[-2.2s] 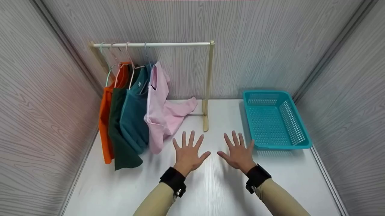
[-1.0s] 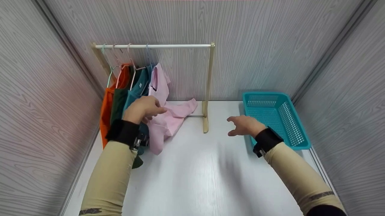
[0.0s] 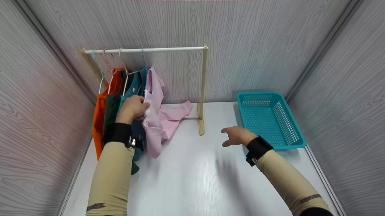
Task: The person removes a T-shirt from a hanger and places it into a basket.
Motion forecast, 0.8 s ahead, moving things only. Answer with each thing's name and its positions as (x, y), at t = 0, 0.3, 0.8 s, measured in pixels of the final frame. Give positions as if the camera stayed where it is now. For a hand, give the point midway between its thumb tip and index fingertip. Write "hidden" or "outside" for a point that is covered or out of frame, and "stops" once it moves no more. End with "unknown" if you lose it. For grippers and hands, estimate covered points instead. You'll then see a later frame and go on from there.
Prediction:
blue wire hanger: (146, 71) (148, 74) (150, 87)
left hand: (146, 102) (141, 96) (129, 110)

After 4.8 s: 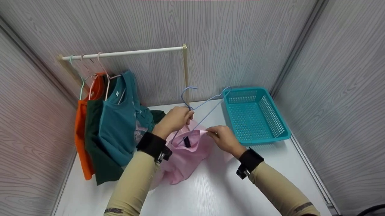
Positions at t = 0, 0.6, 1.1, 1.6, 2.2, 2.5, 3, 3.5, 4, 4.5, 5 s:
pink T-shirt: (186, 155) (189, 160) (186, 160) (184, 156) (184, 156) (184, 156) (184, 156) (184, 156) (179, 154) (185, 163) (194, 165)
blue wire hanger: (197, 115) (201, 113) (188, 120) (163, 127) (171, 91) (174, 82) (176, 87) (172, 79) stops
left hand: (190, 113) (195, 111) (187, 112) (165, 116) (171, 77) (173, 68) (174, 74) (159, 94) (153, 131) (161, 146) (164, 154)
right hand: (204, 129) (188, 147) (191, 157) (213, 152) (222, 155) (222, 156) (219, 158) (203, 149) (179, 158) (192, 167) (202, 158)

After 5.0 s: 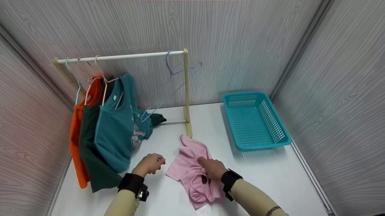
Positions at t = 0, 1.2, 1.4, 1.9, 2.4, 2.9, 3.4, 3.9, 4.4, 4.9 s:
pink T-shirt: (194, 172) (258, 114) (253, 119) (248, 125) (254, 127) stops
teal T-shirt: (117, 124) (117, 124) (117, 124) (117, 124) (117, 124) (117, 124) (117, 124) (125, 124) (121, 125) (118, 136)
light pink hanger: (107, 85) (107, 85) (107, 85) (107, 85) (107, 85) (107, 85) (107, 85) (110, 85) (111, 81) (113, 97)
left hand: (162, 160) (162, 165) (161, 166) (161, 164) (153, 150) (124, 129) (98, 118) (112, 115) (107, 110) (99, 130)
right hand: (201, 165) (262, 100) (256, 108) (247, 115) (233, 132) (224, 144) (223, 151) (223, 155) (222, 158) (221, 160)

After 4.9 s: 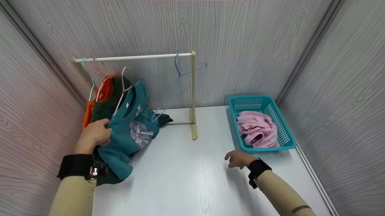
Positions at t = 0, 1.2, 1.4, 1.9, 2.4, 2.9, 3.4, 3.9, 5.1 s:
teal T-shirt: (128, 129) (151, 148) (155, 151) (182, 150) (196, 151) (198, 154) (197, 154) (201, 151) (190, 159)
light pink hanger: (123, 95) (152, 136) (161, 138) (186, 131) (203, 128) (199, 132) (195, 136) (192, 135) (203, 127)
left hand: (110, 125) (122, 143) (128, 143) (156, 137) (175, 133) (196, 129) (189, 135) (185, 134) (196, 127)
right hand: (225, 161) (221, 158) (218, 151) (218, 136) (227, 128) (221, 132) (226, 134) (239, 134) (188, 156)

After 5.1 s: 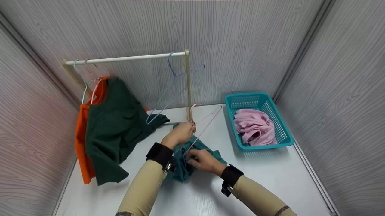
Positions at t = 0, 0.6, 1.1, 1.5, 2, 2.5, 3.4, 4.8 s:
teal T-shirt: (188, 160) (193, 164) (186, 171) (186, 171) (186, 171) (186, 171) (186, 171) (189, 172)
light pink hanger: (200, 127) (197, 133) (175, 133) (165, 115) (169, 92) (175, 83) (175, 89) (175, 89)
left hand: (192, 127) (195, 124) (175, 124) (161, 112) (165, 86) (171, 75) (164, 94) (152, 157)
right hand: (185, 157) (183, 179) (201, 169) (208, 166) (211, 167) (213, 167) (208, 169) (198, 171)

